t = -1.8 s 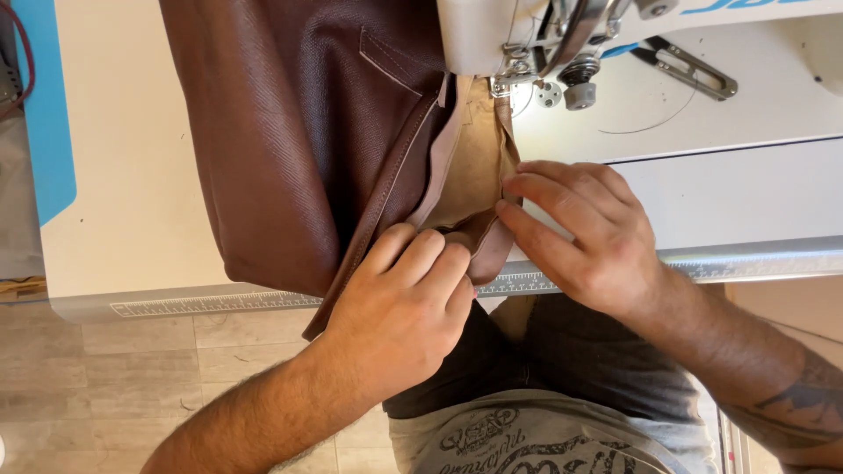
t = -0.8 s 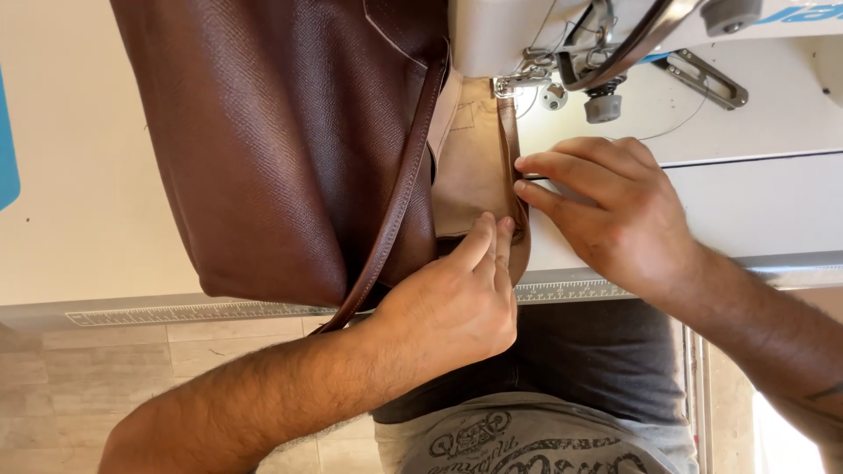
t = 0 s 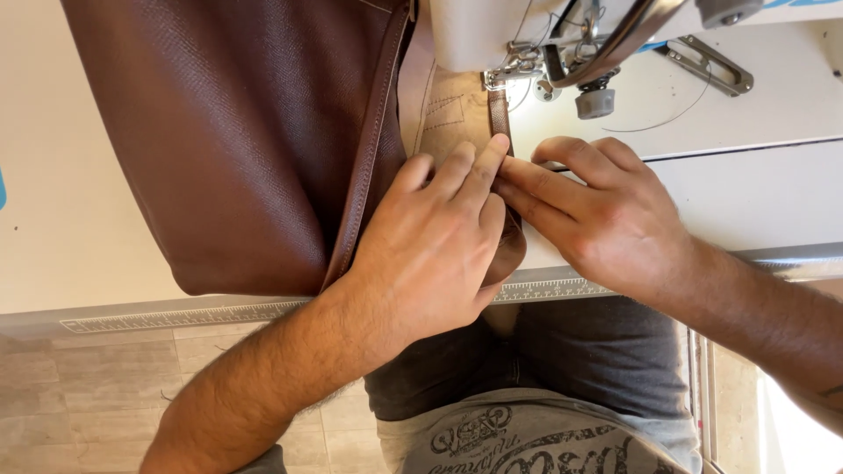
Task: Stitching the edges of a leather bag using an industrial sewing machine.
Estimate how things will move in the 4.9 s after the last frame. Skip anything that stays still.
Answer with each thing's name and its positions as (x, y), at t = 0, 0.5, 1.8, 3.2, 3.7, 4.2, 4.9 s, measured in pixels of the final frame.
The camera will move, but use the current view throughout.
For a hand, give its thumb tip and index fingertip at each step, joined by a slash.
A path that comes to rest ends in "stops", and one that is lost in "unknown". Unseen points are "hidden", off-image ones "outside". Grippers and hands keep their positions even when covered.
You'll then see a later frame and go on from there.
brown leather bag: (290, 138) (285, 137) (280, 126) stops
left hand: (500, 278)/(486, 197) (511, 277)/(481, 199) (508, 252)/(475, 154) (499, 236)/(468, 138) (495, 240)/(458, 173) (488, 241)/(450, 176) (491, 235)/(458, 169)
right hand: (520, 185)/(501, 176) (517, 157)/(516, 149) (518, 163)/(515, 153) (508, 155)/(502, 136) (510, 157)/(511, 152) stops

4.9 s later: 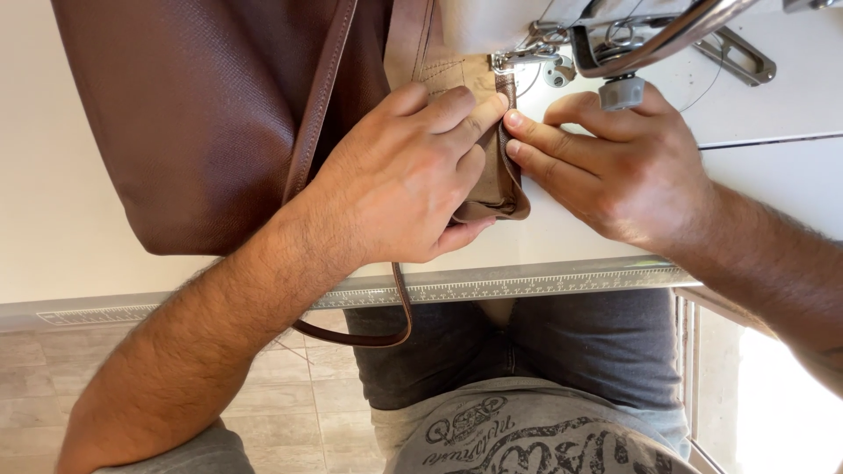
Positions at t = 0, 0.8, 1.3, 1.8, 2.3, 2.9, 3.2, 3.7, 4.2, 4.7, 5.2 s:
brown leather bag: (267, 108) (262, 102) (261, 96) (260, 96) (278, 106) (280, 118) (281, 113) (282, 111) (283, 102) stops
left hand: (496, 227)/(462, 156) (495, 216)/(452, 148) (495, 211)/(453, 139) (496, 207)/(466, 124) (482, 173)/(465, 186) (499, 207)/(485, 222) (491, 185)/(485, 205) (493, 189)/(484, 187) (496, 179)/(475, 185) (484, 183)/(471, 197) (488, 176)/(470, 187)
right hand: (524, 146)/(518, 143) (520, 151)/(511, 133) (524, 145)/(511, 130) (527, 143)/(509, 123) (521, 150)/(521, 144) (514, 147)/(524, 158) (515, 146)/(526, 160) (520, 154)/(531, 161) (517, 154)/(525, 141) (517, 158)/(522, 140) (518, 161)/(519, 133)

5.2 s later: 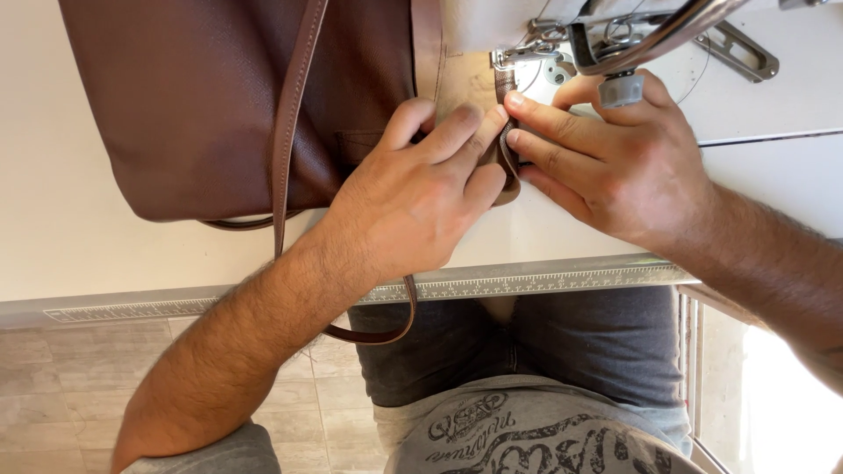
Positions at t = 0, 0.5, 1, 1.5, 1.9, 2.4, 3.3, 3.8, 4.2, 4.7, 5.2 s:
brown leather bag: (279, 99) (278, 98) (274, 92) (271, 89) (268, 81) (266, 81) (296, 82) (432, 106) (268, 52) outside outside
left hand: (484, 175)/(467, 185) (483, 172)/(468, 176) (474, 167)/(470, 166) (472, 159)/(473, 147) (467, 145)/(460, 152) (462, 147)/(454, 151) (436, 170)/(440, 179) (493, 177)/(502, 127) outside outside (270, 81)/(267, 64)
right hand: (514, 159)/(515, 132) (515, 164)/(514, 128) (515, 166)/(510, 121) (514, 164)/(507, 117) (511, 166)/(508, 118) (510, 168)/(511, 112) (533, 166)/(538, 136) (558, 193)/(561, 148) (524, 202)/(547, 148) (533, 214)/(556, 166) (496, 235)/(520, 183)

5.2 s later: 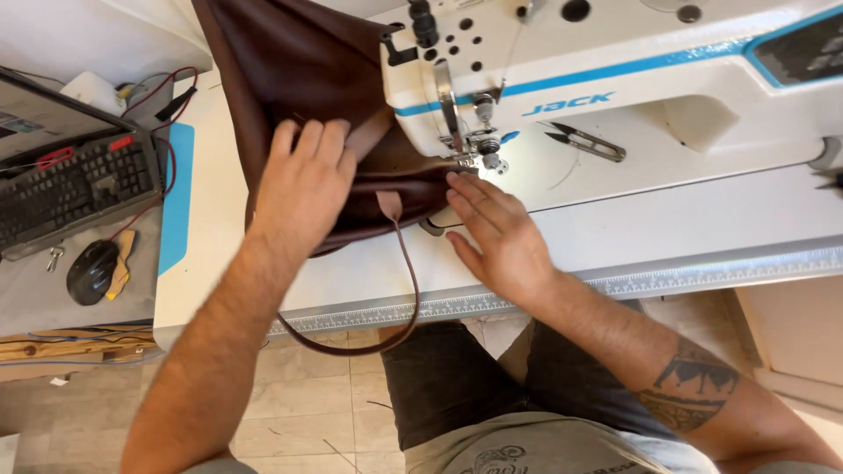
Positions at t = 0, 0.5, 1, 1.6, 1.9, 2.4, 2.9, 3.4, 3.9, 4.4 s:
brown leather bag: (329, 118) (312, 156) (325, 187) (311, 197) (313, 190) (307, 208) (316, 216) (317, 211) (323, 195) (323, 197)
left hand: (343, 162)/(342, 158) (353, 255)/(355, 257) (356, 253)/(373, 235) (362, 242)/(360, 237) (413, 213)/(412, 222) (445, 238)/(442, 228) (451, 240)/(452, 226) (449, 236)/(452, 223) (437, 234)/(445, 217) (437, 226)/(436, 222)
right hand: (447, 228)/(448, 195) (434, 235)/(432, 233) (466, 241)/(460, 247) (398, 257)/(398, 208) (412, 250)/(425, 255) (460, 244)/(450, 236) (464, 204)/(469, 211) (464, 202)/(468, 201) (464, 202)/(462, 204) (465, 206)/(457, 191)

